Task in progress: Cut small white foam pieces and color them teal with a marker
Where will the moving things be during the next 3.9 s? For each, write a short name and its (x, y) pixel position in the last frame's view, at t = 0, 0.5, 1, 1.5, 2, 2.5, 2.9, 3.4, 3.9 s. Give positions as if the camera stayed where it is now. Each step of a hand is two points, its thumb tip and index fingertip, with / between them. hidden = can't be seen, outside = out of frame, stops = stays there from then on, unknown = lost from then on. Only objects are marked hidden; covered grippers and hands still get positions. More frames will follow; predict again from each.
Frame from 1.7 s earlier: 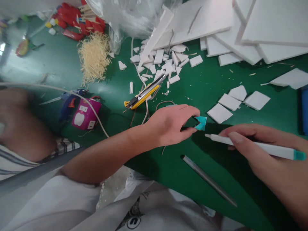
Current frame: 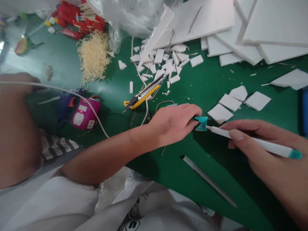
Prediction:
white marker with teal end: (254, 142) (249, 141) (254, 148) (248, 143) (261, 143) (261, 144) (256, 145) (255, 149) (254, 144)
notched teal foam piece: (203, 123) (203, 123) (203, 124) (202, 126) (204, 136) (205, 127) stops
left hand: (194, 121)/(197, 117) (192, 120)/(196, 118) (193, 120)/(196, 118) (193, 120)/(196, 118) (192, 127)/(200, 123) (194, 122)/(197, 121) stops
right hand: (225, 129)/(222, 132) (226, 131)/(223, 131) (224, 133)/(223, 139) (223, 133)/(221, 136) (241, 135)/(234, 136) (238, 132)/(232, 136) (228, 132)/(226, 136) (226, 133)/(224, 141) (227, 131)/(224, 137)

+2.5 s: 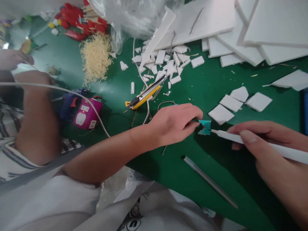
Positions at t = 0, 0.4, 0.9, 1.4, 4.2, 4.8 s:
white marker with teal end: (262, 145) (257, 146) (256, 149) (254, 145) hidden (280, 145)
notched teal foam piece: (206, 127) (206, 127) (206, 128) (206, 127) hidden (194, 108)
narrow foam strip: hidden hidden hidden hidden (218, 124) (209, 130)
left hand: (195, 123)/(198, 122) (198, 124)/(197, 124) (197, 123)/(196, 123) (197, 124)/(197, 123) (208, 131)/(212, 123) (205, 131)/(201, 124)
right hand: (238, 133)/(233, 136) (229, 132)/(227, 137) (227, 133)/(225, 141) (228, 131)/(225, 137) unknown

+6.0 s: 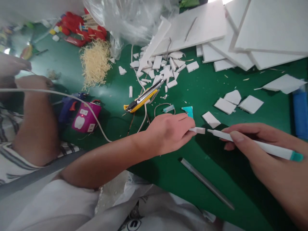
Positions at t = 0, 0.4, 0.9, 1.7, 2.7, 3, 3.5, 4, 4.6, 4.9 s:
white marker with teal end: (256, 144) (257, 148) (256, 147) (255, 149) (253, 147) (252, 150) (249, 144) (252, 146) (251, 147) (249, 148)
right hand: (230, 133)/(227, 135) (227, 134)/(226, 140) (229, 133)/(228, 138) (228, 134)/(225, 141) (224, 134)/(222, 141) (226, 136)/(224, 143) (225, 134)/(222, 138) (227, 133)/(223, 139) (223, 133)/(221, 138) (223, 135)/(221, 141)

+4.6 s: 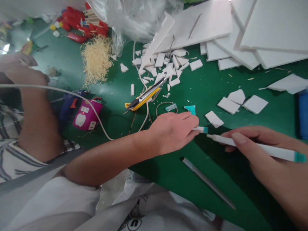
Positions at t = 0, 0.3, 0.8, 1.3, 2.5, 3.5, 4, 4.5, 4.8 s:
white marker with teal end: (257, 148) (255, 148) (255, 150) (251, 144) (260, 144) (260, 145) (257, 146) (251, 144) (252, 144)
right hand: (228, 133)/(225, 138) (228, 135)/(226, 141) (226, 134)/(224, 141) (228, 134)/(223, 138) (237, 131)/(229, 135) (236, 132)/(232, 137) (230, 134)/(226, 136) stops

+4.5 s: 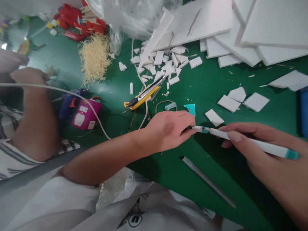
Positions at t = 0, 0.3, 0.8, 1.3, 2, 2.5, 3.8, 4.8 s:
white marker with teal end: (252, 142) (253, 143) (255, 148) (250, 144) (254, 148) (252, 148) (257, 148) (249, 145)
left hand: (194, 130)/(189, 130) (193, 130)/(188, 130) (194, 130)/(189, 130) (194, 130)/(189, 130) (193, 130)/(189, 130) (194, 129)/(189, 129) (188, 133)/(190, 131) (188, 133)/(190, 130)

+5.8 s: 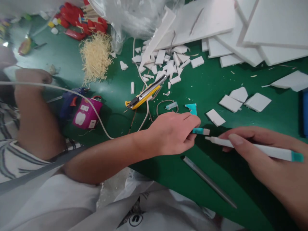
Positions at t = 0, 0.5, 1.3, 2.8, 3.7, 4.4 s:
white marker with teal end: (255, 149) (255, 144) (256, 145) (258, 143) (258, 144) (260, 147)
right hand: (227, 134)/(226, 141) (229, 134)/(226, 140) (229, 134)/(226, 140) (233, 132)/(229, 137) (237, 133)/(230, 139) (238, 133)/(231, 141)

